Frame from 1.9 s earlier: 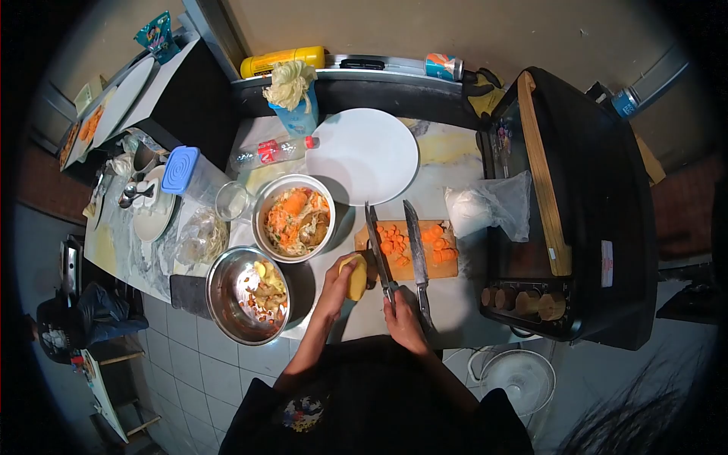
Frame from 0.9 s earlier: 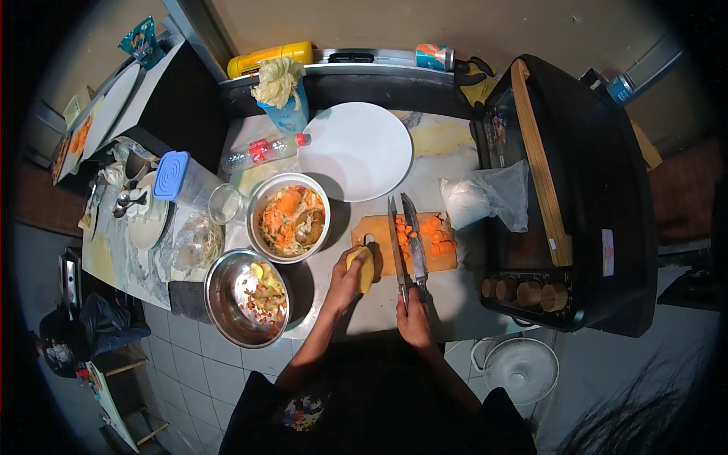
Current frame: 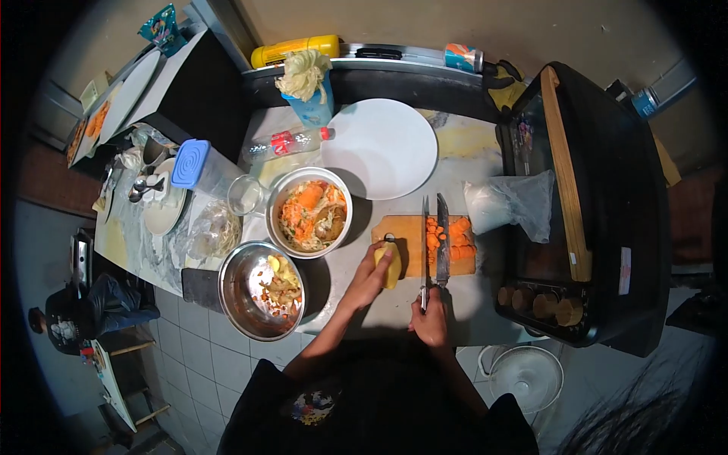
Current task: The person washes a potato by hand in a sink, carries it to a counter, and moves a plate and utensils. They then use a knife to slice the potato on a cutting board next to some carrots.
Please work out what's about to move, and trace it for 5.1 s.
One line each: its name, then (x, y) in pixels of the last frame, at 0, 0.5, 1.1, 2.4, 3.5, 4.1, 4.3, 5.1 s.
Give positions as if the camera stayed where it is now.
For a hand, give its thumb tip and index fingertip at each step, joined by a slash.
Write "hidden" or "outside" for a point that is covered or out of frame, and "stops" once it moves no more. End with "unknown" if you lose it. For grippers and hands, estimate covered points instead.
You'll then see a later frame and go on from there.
peeled potato: (389, 264) (409, 244) stops
long kitchen knife: (425, 250) (424, 243) (421, 242) (419, 234) (414, 241) stops
left hand: (389, 251)/(386, 243) (418, 242)/(404, 225) (417, 239)/(407, 222) (405, 234)/(402, 226) stops
right hand: (417, 300)/(421, 295) (421, 287)/(423, 291) (417, 288)/(422, 286) (424, 280)/(415, 294) (422, 277)/(412, 294) (419, 277)/(407, 289) (420, 277)/(411, 292) (419, 279)/(413, 296)

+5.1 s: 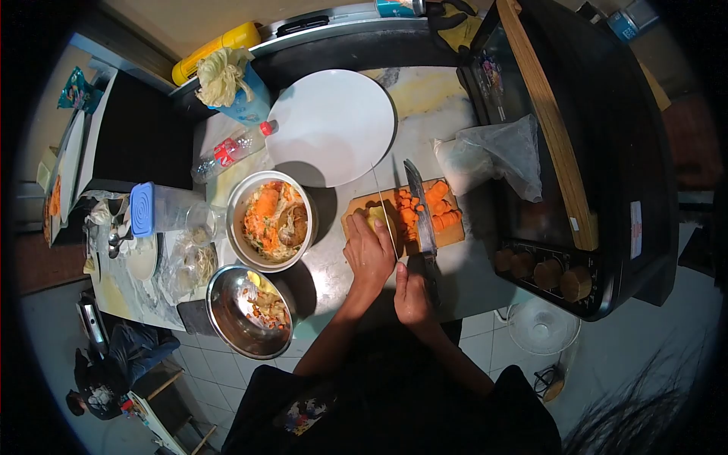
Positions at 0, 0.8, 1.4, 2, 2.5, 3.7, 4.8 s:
long kitchen knife: (386, 217) (387, 221) (378, 222) (402, 215) (387, 224) stops

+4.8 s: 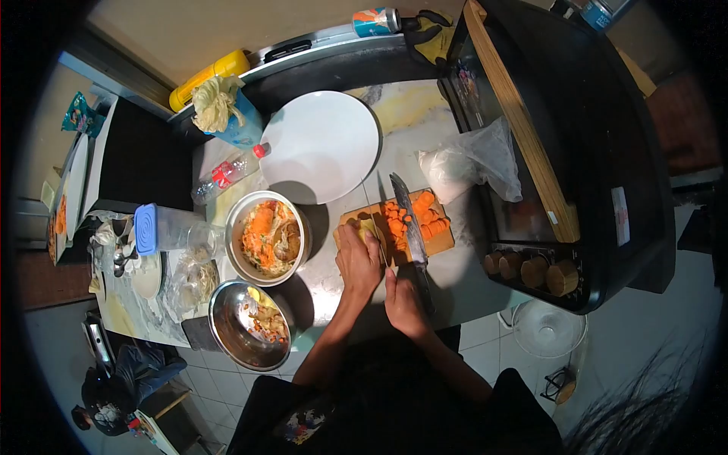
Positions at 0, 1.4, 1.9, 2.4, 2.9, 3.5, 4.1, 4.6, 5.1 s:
peeled potato: (369, 234) (367, 238) (367, 233) (368, 232) (366, 232) (367, 239) (347, 243) (345, 251) (346, 254)
long kitchen knife: (378, 235) (378, 237) (378, 232) (376, 224) (379, 236) (376, 231) (402, 225) (405, 203) (417, 191)
left hand: (367, 232)/(357, 225) (369, 235)/(357, 230) (368, 230)/(358, 227) (370, 233)/(359, 230) (366, 229)/(356, 223) (357, 232)/(355, 222) (328, 229)/(348, 219) (355, 247)/(346, 229) (355, 247)/(346, 232)
right hand: (388, 271)/(388, 290) (388, 279)/(389, 294) (385, 275)/(385, 287) (386, 270)/(385, 270) (391, 277)/(391, 290) (388, 269)/(390, 287) (398, 261)/(402, 271) (391, 247)/(408, 244) (393, 246)/(403, 248)

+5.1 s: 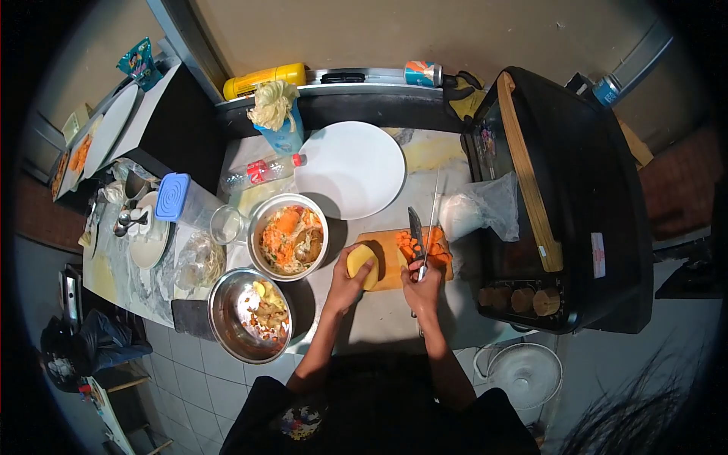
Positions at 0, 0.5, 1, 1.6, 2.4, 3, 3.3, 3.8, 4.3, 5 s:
peeled potato: (362, 266) (368, 269) (377, 286) (380, 293) (384, 302) (362, 270) (373, 271) (372, 266) (378, 259) (384, 264)
long kitchen knife: (431, 224) (442, 222) (434, 219) (446, 218) (437, 215) (404, 157) (350, 145) (398, 155) (404, 251) (394, 258)
potato slice: (415, 267) (410, 264) (399, 263) (394, 265) (393, 273) (390, 206) (374, 174) (371, 183) stops
left hand: (372, 261)/(365, 247) (376, 263)/(372, 250) (389, 288)/(395, 267) (395, 304)/(399, 273) (381, 313)/(385, 294) (382, 275)/(376, 262) (360, 253)/(375, 250) (372, 255)/(373, 242) (386, 256)/(381, 242) (382, 255)/(378, 241)
right hand: (403, 268)/(411, 270) (418, 261)/(425, 266) (407, 267)/(408, 269) (414, 266)/(415, 267) (412, 271)/(413, 273) (396, 205)/(400, 209) (380, 178)/(381, 172) (395, 196)/(402, 199) (408, 291)/(407, 306) (406, 294)/(398, 319)

